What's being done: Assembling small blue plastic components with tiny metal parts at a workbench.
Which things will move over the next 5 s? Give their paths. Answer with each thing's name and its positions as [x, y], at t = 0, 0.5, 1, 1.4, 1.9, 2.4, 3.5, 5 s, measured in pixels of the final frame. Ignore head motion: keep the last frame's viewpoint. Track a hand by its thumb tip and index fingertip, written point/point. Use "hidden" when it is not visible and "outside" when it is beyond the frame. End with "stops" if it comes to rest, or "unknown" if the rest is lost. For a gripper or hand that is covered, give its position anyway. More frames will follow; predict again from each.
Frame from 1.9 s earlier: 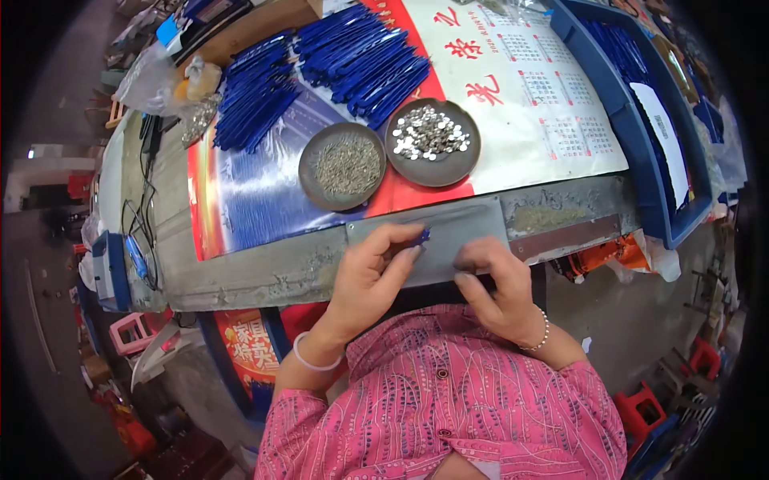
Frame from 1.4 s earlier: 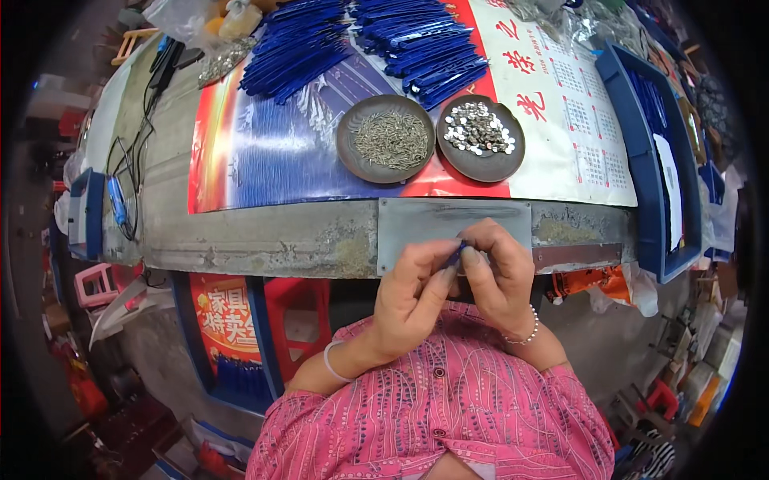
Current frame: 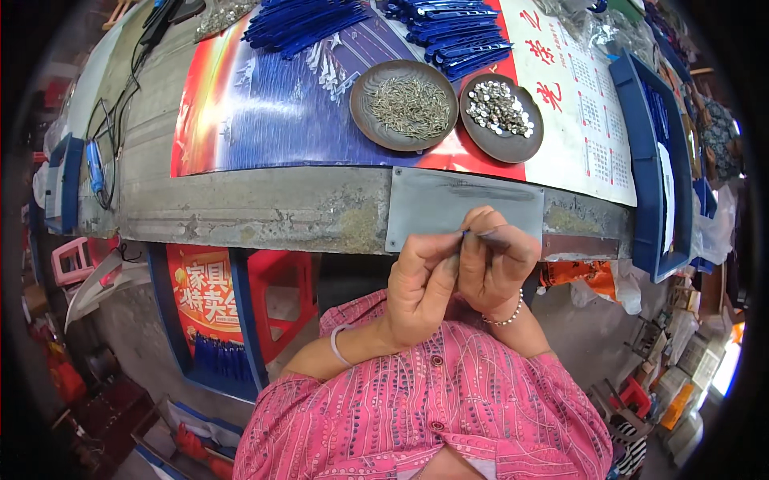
blue plastic stick: [463, 239] [464, 236] [450, 244] [447, 254] [419, 252] [436, 249] [429, 248] [200, 331]
left hand: [451, 263]/[455, 237] [452, 262]/[449, 227] [436, 269]/[436, 242] [437, 271]/[434, 241] [409, 277]/[403, 247] [424, 272]/[422, 255] [409, 266]/[410, 239] [192, 331]/[192, 324]
right hand: [461, 238]/[482, 231] [447, 237]/[467, 236] [448, 247]/[460, 244] [455, 240]/[457, 244] [420, 259]/[434, 253] [430, 251]/[442, 245] [447, 223]/[445, 228] [374, 297]/[368, 281]

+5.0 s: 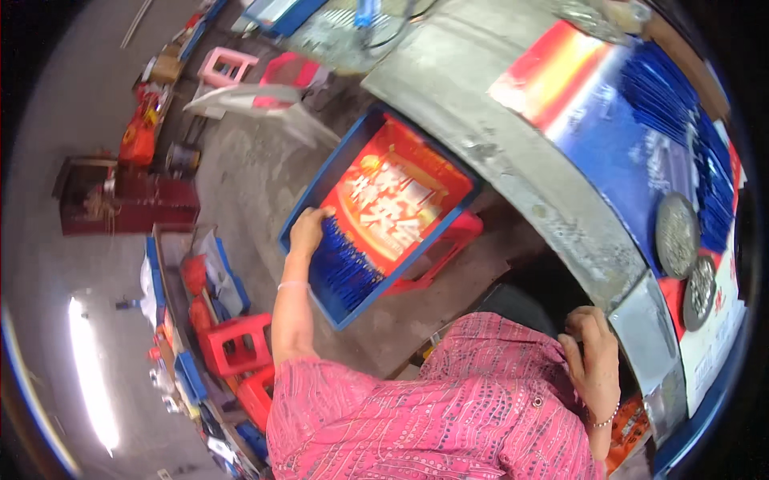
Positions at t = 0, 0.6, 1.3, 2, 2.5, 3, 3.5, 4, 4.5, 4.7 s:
blue plastic stick: hidden hidden [654, 141] [640, 233] [617, 292] [620, 307] [619, 318] [618, 323] [624, 313] [626, 309]
tiny metal screw: hidden hidden hidden hidden hidden [683, 243] [643, 345] [637, 346] hidden hidden
left hand: [321, 217]/[325, 212] [603, 184]/[619, 181] [650, 139]/[652, 131] [636, 244]/[643, 227] [609, 301]/[612, 293] [614, 311]/[616, 305] [616, 337]/[638, 339] [613, 342]/[636, 342] [613, 338]/[632, 335] [620, 330]/[641, 329]
right hand: [566, 339]/[575, 325] [616, 350]/[625, 345] [646, 369]/[651, 370] [680, 285]/[691, 271] [678, 237]/[681, 236] [685, 251]/[685, 253] [649, 349]/[649, 346] [640, 358]/[644, 353] [628, 375]/[638, 363] [633, 365]/[648, 353]

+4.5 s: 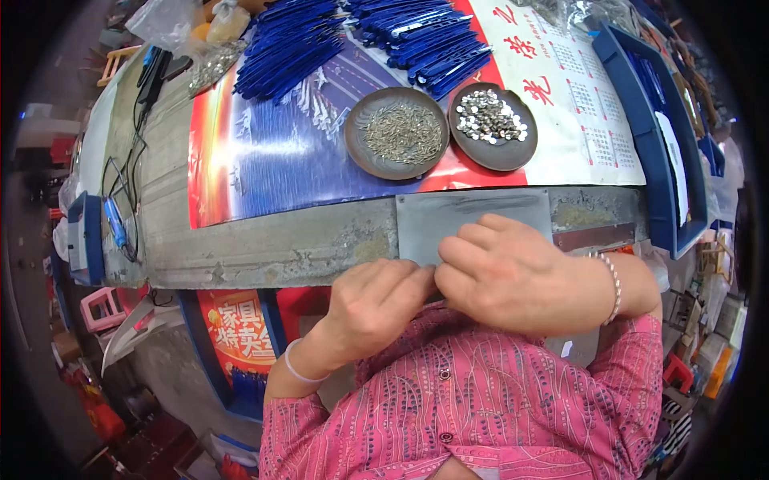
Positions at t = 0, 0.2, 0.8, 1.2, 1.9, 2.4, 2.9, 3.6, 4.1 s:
blue plastic stick: [397, 266] [401, 258] [410, 235] [392, 225] [409, 269] [443, 271] [449, 275] [453, 271] [437, 253]
short dark pencil lead: hidden hidden [443, 260] [449, 258] [461, 254] [462, 262] [462, 268] hidden hidden
left hand: [421, 288]/[429, 271] [421, 274]/[433, 257] [408, 250]/[409, 230] [391, 237]/[390, 217] [405, 281]/[406, 259] [434, 283]/[437, 264] [440, 283]/[444, 266] [443, 278]/[449, 260] [432, 268]/[433, 249]
right hand: [467, 304]/[463, 286] [468, 285]/[467, 265] [510, 162]/[505, 140] [466, 262]/[455, 250] [471, 267]/[471, 254] [473, 259]/[476, 248] [470, 264]/[473, 254] [492, 223]/[493, 209] [511, 173]/[509, 147]

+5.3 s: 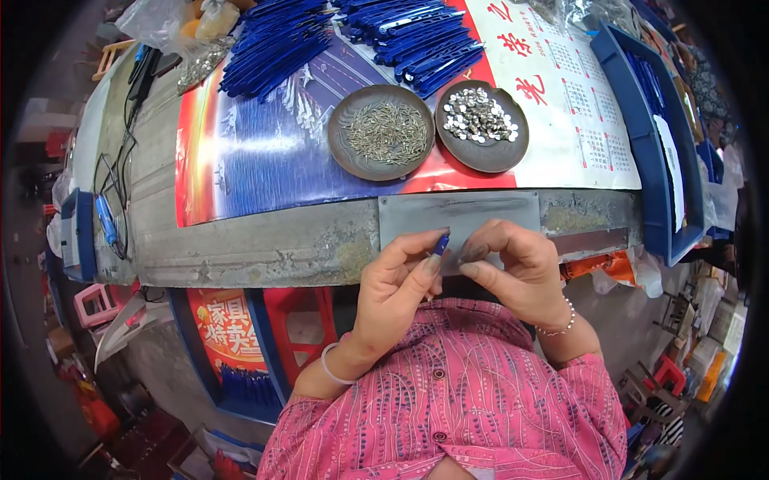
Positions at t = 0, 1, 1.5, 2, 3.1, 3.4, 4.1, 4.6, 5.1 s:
blue plastic stick: [440, 246] [411, 255] [418, 261] [413, 269] [419, 265] [419, 269] [442, 234] [393, 200] [332, 224]
left hand: [434, 264]/[438, 234] [409, 279]/[403, 254] [403, 277]/[400, 258] [401, 286]/[396, 260] [419, 282]/[411, 268] [413, 286]/[404, 268] [432, 247]/[441, 228] [468, 211]/[483, 203] [408, 223]/[429, 211]
right hand: [465, 272]/[474, 259] [437, 265]/[443, 252] [424, 270]/[450, 271] [414, 289]/[438, 281] [421, 251]/[426, 269] [437, 259]/[439, 257] [558, 231]/[547, 225] [551, 242]/[549, 234] [544, 236]/[545, 234]

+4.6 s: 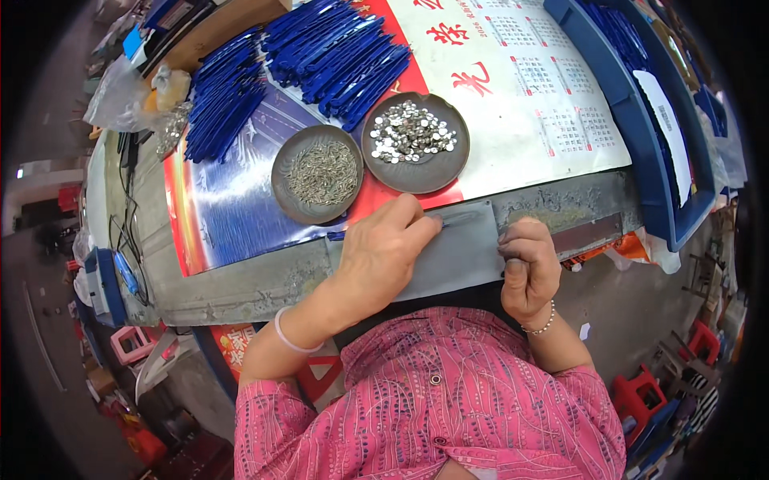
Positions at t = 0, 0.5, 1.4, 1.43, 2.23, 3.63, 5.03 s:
blue plastic stick: [339, 236] [286, 269] [402, 280] [405, 283] [397, 345] [405, 334] [398, 313]
small round silver nut: hidden hidden [409, 277] [410, 279] [420, 307] hidden hidden
left hand: [418, 232]/[432, 222] [360, 253]/[377, 240] [394, 293]/[402, 270] [391, 295]/[403, 271] [401, 317]/[410, 306] [407, 298]/[422, 290] [390, 333]/[383, 304]
right hand: [506, 257]/[507, 245] [501, 249]/[504, 245] [446, 276]/[445, 268] [442, 276]/[441, 269] [428, 293]/[439, 291] [430, 277]/[439, 278] [382, 309]/[399, 303]

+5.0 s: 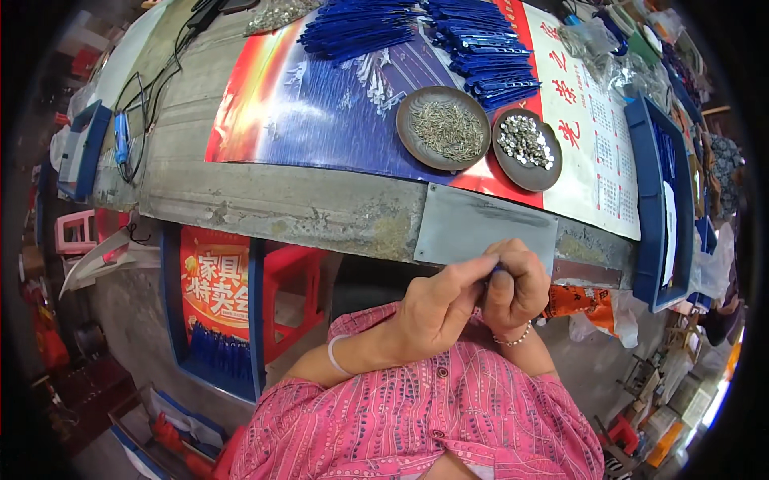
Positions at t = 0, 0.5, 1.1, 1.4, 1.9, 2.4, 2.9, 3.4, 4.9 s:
blue plastic stick: [495, 271] [481, 274] [464, 266] [465, 269] [472, 263] [468, 274] [456, 259] [464, 270] [213, 340]
left hand: [475, 291]/[489, 258] [467, 292]/[470, 260] [452, 287]/[454, 263] [449, 290]/[450, 269] [458, 284]/[456, 252] [453, 293]/[455, 267] [447, 285]/[448, 264] [450, 286]/[454, 259] [213, 341]/[210, 337]
right hand: [482, 263]/[495, 264] [482, 263]/[484, 267] [467, 270]/[475, 262] [465, 270]/[479, 266] [470, 263]/[474, 256] [471, 275]/[480, 265] [472, 257]/[466, 261] [461, 266]/[466, 270] [375, 304]/[382, 288]

